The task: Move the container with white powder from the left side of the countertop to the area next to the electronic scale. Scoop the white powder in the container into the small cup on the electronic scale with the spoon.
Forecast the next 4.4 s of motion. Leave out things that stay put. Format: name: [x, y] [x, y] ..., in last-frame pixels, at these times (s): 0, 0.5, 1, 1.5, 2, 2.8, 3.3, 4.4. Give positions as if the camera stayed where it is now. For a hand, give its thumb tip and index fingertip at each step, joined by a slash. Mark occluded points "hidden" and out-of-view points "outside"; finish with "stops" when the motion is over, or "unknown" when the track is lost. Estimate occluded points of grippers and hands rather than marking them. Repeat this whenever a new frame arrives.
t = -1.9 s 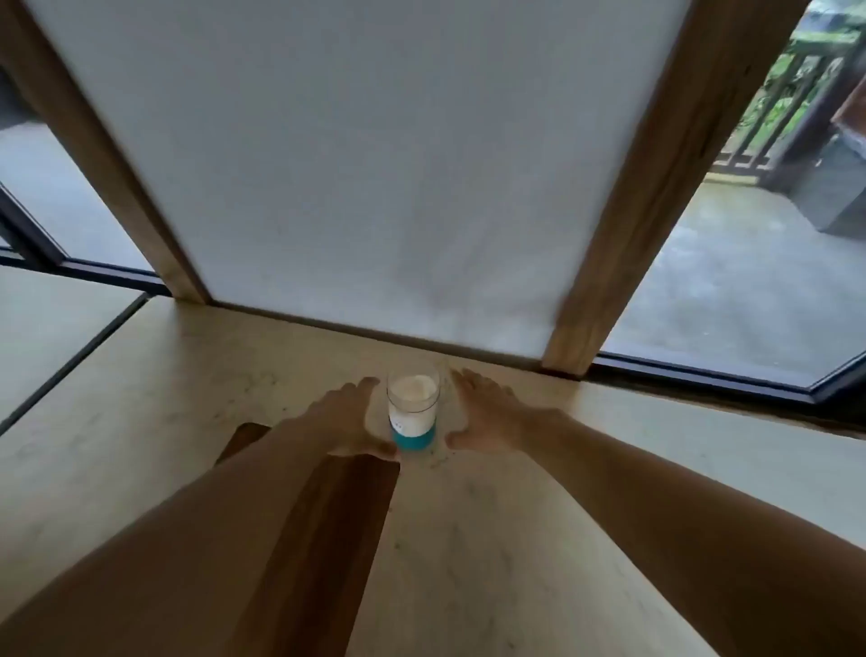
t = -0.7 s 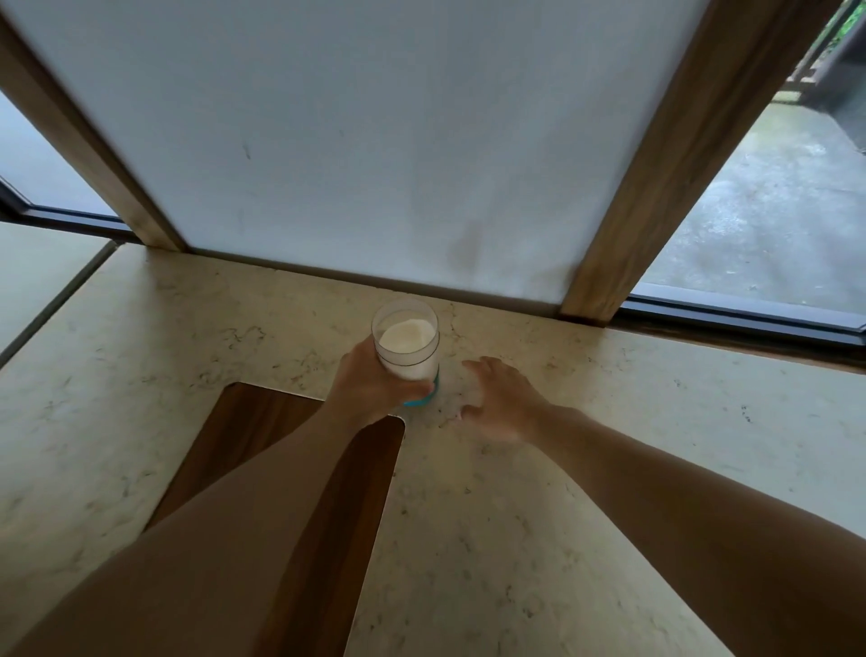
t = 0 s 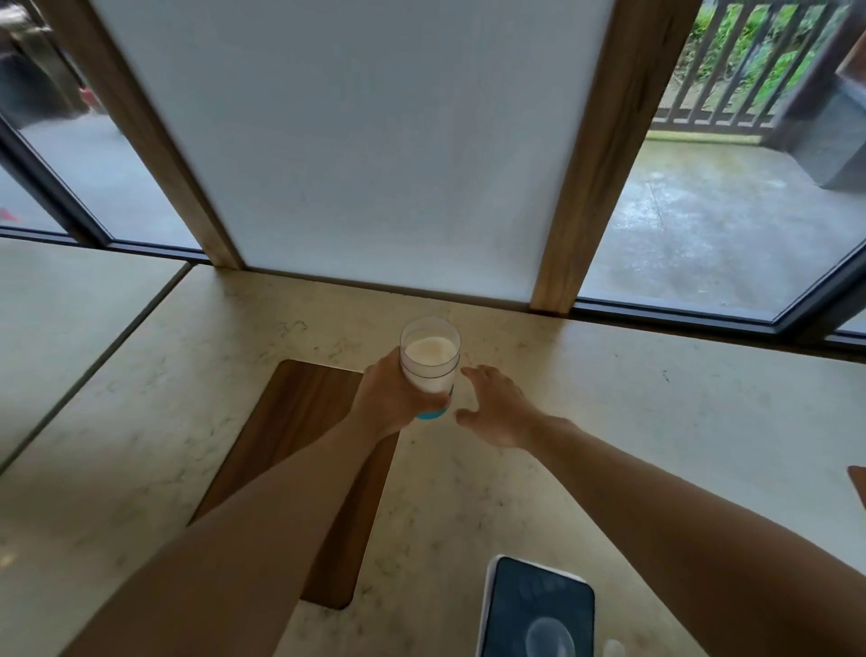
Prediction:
clear container of white powder with teal base: [430, 366] [455, 474] [456, 606] [454, 651] [456, 655] [462, 634] [473, 641] [482, 656]
white plastic spoon: [614, 652] [614, 652] [614, 652] [614, 652] [600, 647] [532, 570] [505, 591] [513, 624]
left hand: [451, 400]/[422, 349] [474, 522]/[445, 455] outside/[447, 567] outside/[444, 610] outside/[443, 613] outside/[447, 611] outside/[459, 604] outside/[469, 613]
right hand: [455, 412]/[466, 362] [504, 529]/[523, 463] [573, 651]/[587, 596] outside outside outside outside outside

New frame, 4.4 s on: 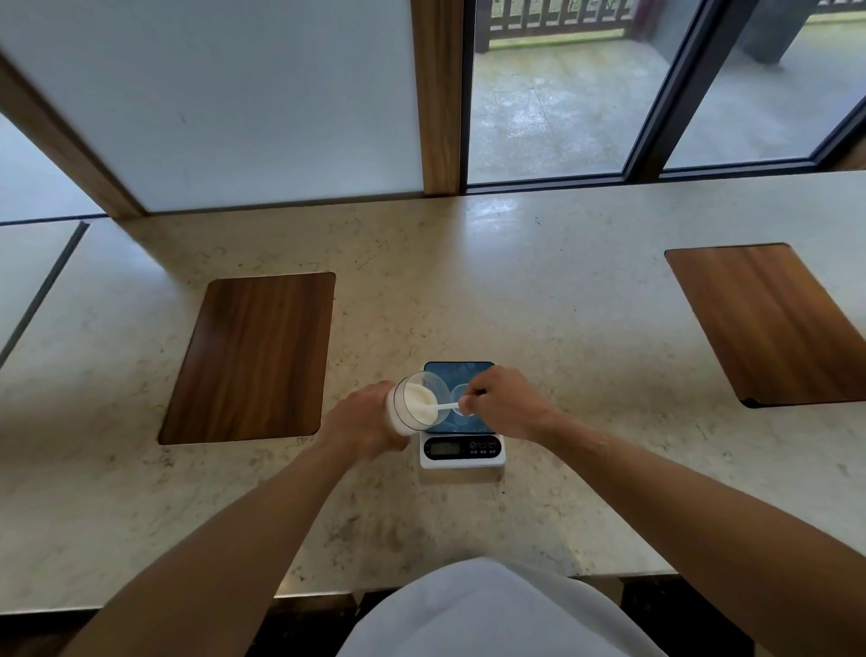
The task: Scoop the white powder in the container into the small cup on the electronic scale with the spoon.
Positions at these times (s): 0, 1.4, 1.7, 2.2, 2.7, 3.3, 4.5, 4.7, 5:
clear container of white powder with teal base: [414, 405] [399, 400] [397, 405] [395, 413] [393, 415] [397, 416] [403, 416] stops
white plastic spoon: [445, 406] [480, 388] [490, 402] [492, 400] [490, 399] [489, 399] [464, 388] [436, 408] [433, 407]
left hand: [416, 442]/[403, 389] [402, 436]/[386, 400] [402, 442]/[385, 403] [400, 448]/[385, 409] [398, 453]/[384, 411] [401, 452]/[387, 410] [406, 449]/[393, 412] [406, 451]/[394, 414] [412, 456]/[397, 412]
right hand: [465, 395]/[461, 411] [516, 384]/[515, 403] [521, 398]/[522, 414] [520, 396]/[518, 411] [516, 391]/[513, 406] [512, 387]/[513, 401] [498, 393]/[504, 401] [472, 411]/[478, 417] [458, 407]/[466, 414]

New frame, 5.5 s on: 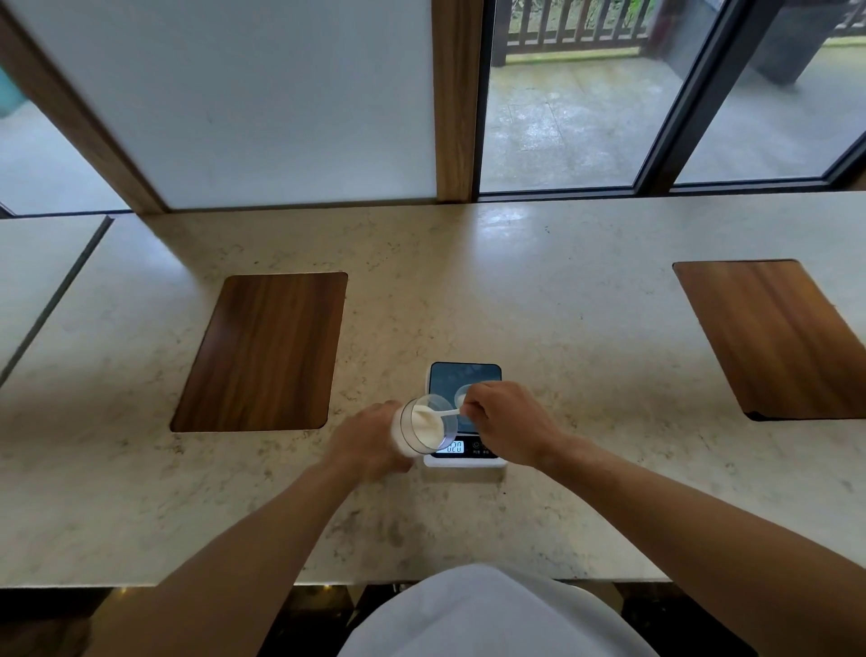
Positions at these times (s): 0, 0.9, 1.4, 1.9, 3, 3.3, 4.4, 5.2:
clear container of white powder with teal base: [422, 425] [418, 417] [413, 407] [394, 410] [383, 411] [389, 411] [407, 405] [403, 372]
white plastic spoon: [447, 413] [448, 412] [450, 398] [484, 385] [493, 397] [493, 396] [499, 384] [474, 345]
left hand: [419, 457]/[409, 412] [418, 451]/[406, 405] [420, 441]/[404, 407] [398, 447]/[384, 412] [393, 449]/[375, 414] [396, 446]/[379, 410] [415, 441]/[398, 407] [417, 406]/[395, 373]
right hand: [470, 399]/[474, 414] [469, 396]/[468, 416] [487, 387]/[484, 401] [518, 380]/[515, 397] [515, 387]/[514, 401] [516, 386]/[516, 400] [521, 387]/[523, 394] [483, 365]/[475, 370]

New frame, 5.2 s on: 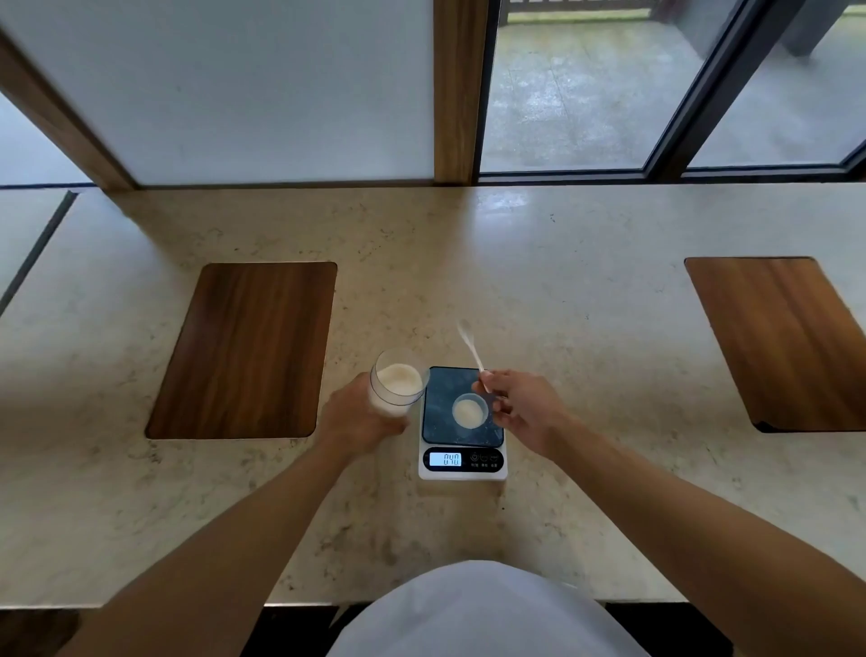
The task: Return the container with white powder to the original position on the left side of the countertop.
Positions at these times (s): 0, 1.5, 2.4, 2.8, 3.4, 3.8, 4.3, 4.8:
clear container of white powder with teal base: [398, 383] [347, 222] [332, 207] stops
white plastic spoon: [475, 355] [387, 251] [378, 238] [379, 240] [422, 258] [475, 311] [533, 409] [519, 434]
left hand: [412, 420]/[388, 382] [374, 240]/[341, 228] [357, 221]/[322, 208] [357, 242]/[306, 225] [389, 282]/[343, 255] [425, 352]/[386, 308] [430, 442]/[394, 393] [434, 470]/[396, 424]
right hand: [484, 377]/[475, 382] [394, 274]/[392, 271] [384, 260]/[382, 255] [386, 261]/[384, 259] [426, 287]/[426, 287] [479, 340]/[481, 341] [531, 440]/[536, 439] [522, 463]/[525, 465]

